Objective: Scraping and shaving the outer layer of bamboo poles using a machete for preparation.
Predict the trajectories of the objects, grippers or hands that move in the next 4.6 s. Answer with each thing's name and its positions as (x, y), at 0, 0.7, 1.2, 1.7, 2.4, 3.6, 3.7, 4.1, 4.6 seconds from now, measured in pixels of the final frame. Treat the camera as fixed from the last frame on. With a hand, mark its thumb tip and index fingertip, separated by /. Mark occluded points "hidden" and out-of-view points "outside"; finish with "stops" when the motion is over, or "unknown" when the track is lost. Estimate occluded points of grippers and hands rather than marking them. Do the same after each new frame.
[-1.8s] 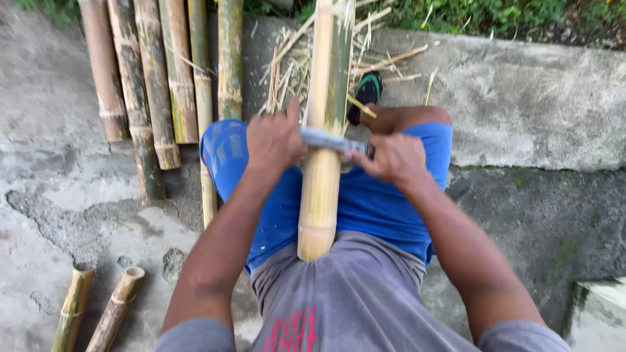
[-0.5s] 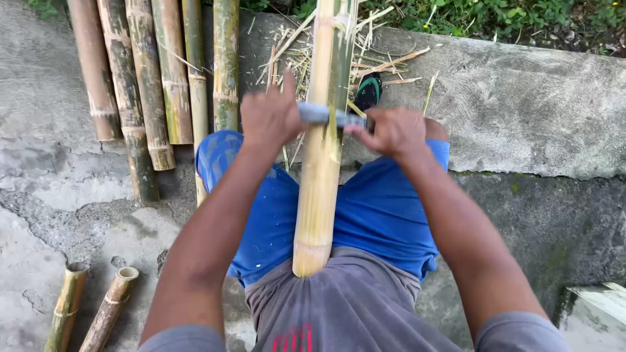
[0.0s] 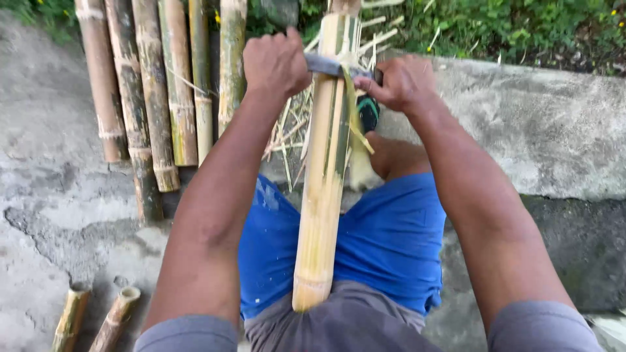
machete: (340, 69) (337, 112) (339, 192) (343, 186) (345, 176) (348, 101) (345, 86) (346, 98) (345, 95)
left hand: (289, 52)/(283, 53) (296, 100)/(287, 56) (296, 173)/(292, 141) (297, 169)/(294, 138) (302, 167)/(298, 135) (303, 85)/(294, 48) (303, 69)/(296, 27) (308, 70)/(293, 21) (301, 78)/(293, 37)
right hand: (352, 85)/(384, 90) (341, 124)/(373, 111) (347, 208)/(385, 205) (350, 200)/(389, 195) (354, 193)/(389, 183) (353, 116)/(395, 113) (353, 102)/(395, 100) (354, 104)/(388, 88) (355, 110)/(389, 93)

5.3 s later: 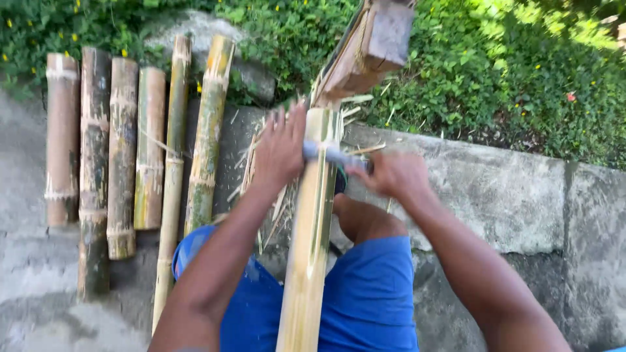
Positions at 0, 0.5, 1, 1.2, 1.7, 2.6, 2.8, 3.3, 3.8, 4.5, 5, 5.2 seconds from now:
machete: (338, 157) (335, 122) (331, 189) (329, 244) (334, 196) (335, 249) (332, 260) (330, 251) (326, 214) (333, 159) (329, 132) (328, 140)
left hand: (297, 129)/(297, 95) (306, 109)/(297, 65) (290, 165)/(293, 126) (289, 223)/(295, 187) (299, 176)/(309, 138) (303, 228)/(318, 192) (304, 236)/(316, 201) (304, 226)/(317, 192) (299, 186)/(312, 154) (304, 123)/(319, 86) (300, 108)/(308, 70) (300, 111)/(298, 68)
right hand: (344, 168)/(374, 156) (344, 146)/(375, 153) (339, 201)/(363, 199) (335, 259)/(360, 255) (338, 216)/(360, 217) (338, 261)/(359, 257) (335, 273)/(353, 267) (334, 263)/(353, 259) (329, 225)/(347, 225) (337, 174)/(354, 179) (332, 156)/(350, 164) (337, 152)/(354, 161)

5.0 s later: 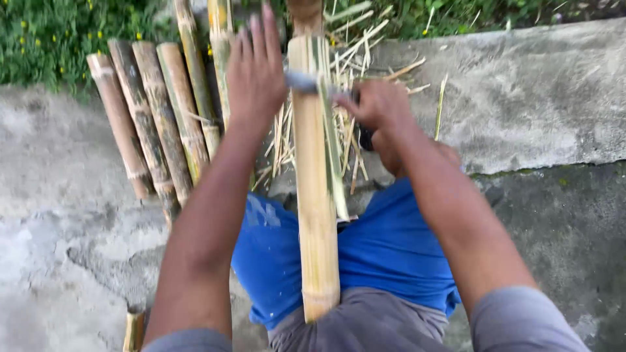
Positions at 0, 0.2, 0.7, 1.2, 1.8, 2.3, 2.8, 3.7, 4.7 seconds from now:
machete: (321, 88) (322, 97) (325, 100) (329, 103) (329, 83) (331, 107) (326, 97) (317, 79) (329, 208)
left hand: (278, 72)/(268, 28) (282, 75)/(263, 29) (277, 92)/(265, 43) (283, 85)/(271, 36) (288, 92)/(268, 33) (286, 102)/(273, 48) (282, 85)/(261, 28) (264, 77)/(253, 15) (291, 190)/(299, 146)
right hand: (333, 113)/(364, 116) (337, 108)/(367, 111) (336, 113)/(383, 114) (337, 108)/(382, 106) (341, 109)/(383, 105) (340, 121)/(379, 114) (335, 107)/(380, 108) (326, 93)/(361, 92) (335, 211)/(356, 209)

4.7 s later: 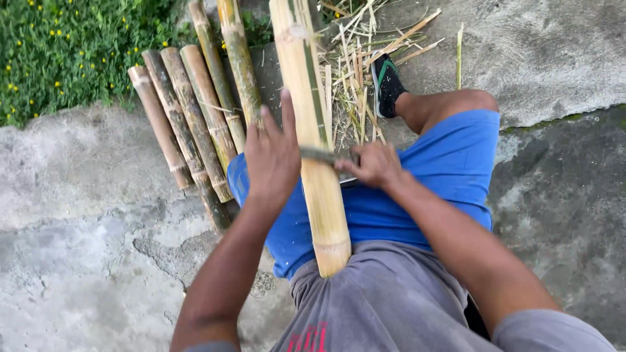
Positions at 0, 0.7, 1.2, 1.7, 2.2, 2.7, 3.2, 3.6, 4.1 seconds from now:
machete: (327, 157) (332, 161) (327, 155) (323, 103) (319, 55) (307, 46) (313, 59) (316, 59) (319, 62)
left hand: (284, 139)/(280, 90) (293, 145)/(292, 101) (285, 128)/(287, 84) (275, 82)/(274, 30) (272, 36)/outside (254, 23)/outside (266, 53)/(252, 7) stops
right hand: (337, 162)/(363, 162) (341, 174)/(366, 170) (338, 163)/(364, 164) (332, 115)/(359, 119) (325, 72)/(356, 73) (317, 57)/(351, 60) (327, 78)/(365, 79) (324, 70)/(363, 73) (328, 69)/(369, 70)

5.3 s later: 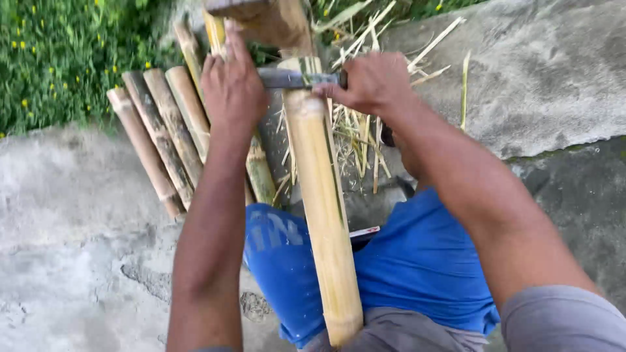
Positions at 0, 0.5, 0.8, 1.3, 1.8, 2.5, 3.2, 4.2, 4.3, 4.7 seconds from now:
machete: (305, 79) (316, 127) (314, 118) (315, 121) (303, 77) (311, 101) (297, 82) (342, 205) (351, 214) (359, 255)
thick pale bamboo pole: (322, 200) (322, 200) (322, 200) (322, 200) (322, 200) (322, 200) (322, 200) (324, 227) (322, 232) (323, 223)
left hand: (255, 101)/(235, 58) (269, 115)/(246, 64) (260, 113)/(242, 62) (260, 116)/(240, 62) (249, 92)/(242, 84) (265, 109)/(244, 60) (247, 87)/(224, 42) (346, 257)/(322, 225) (331, 260)/(289, 235) (314, 246)/(296, 217)
right hand: (321, 120)/(363, 115) (330, 132)/(371, 126) (326, 125)/(363, 121) (327, 131)/(367, 123) (317, 100)/(359, 90) (323, 117)/(365, 108) (310, 97)/(352, 88) (391, 238)/(411, 221) (395, 242)/(420, 229) (377, 270)/(414, 258)

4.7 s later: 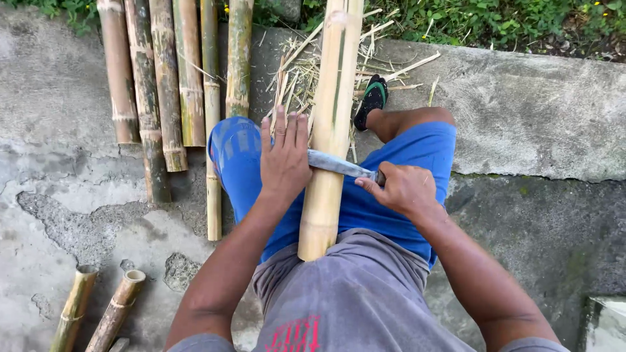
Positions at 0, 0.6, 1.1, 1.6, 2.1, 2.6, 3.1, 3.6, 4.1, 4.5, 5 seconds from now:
machete: (343, 167) (336, 114) (338, 152) (335, 160) (339, 159) (346, 163) (342, 155) (335, 121) (344, 142) (341, 60) (339, 36)
left hand: (302, 151)/(300, 114) (293, 97)/(287, 64) (296, 126)/(292, 99) (294, 132)/(289, 104) (307, 140)/(298, 99) (305, 131)/(303, 97) (304, 131)/(305, 95) (294, 101)/(298, 60) (301, 125)/(301, 86) (295, 36)/outside (294, 24)/outside
right hand: (356, 182)/(387, 184) (349, 131)/(381, 132) (350, 164)/(377, 166) (346, 167)/(377, 167) (350, 176)/(383, 178) (355, 172)/(384, 175) (352, 169)/(381, 169) (344, 136)/(373, 138) (354, 157)/(385, 157) (351, 71)/(380, 80) (351, 64)/(380, 76)

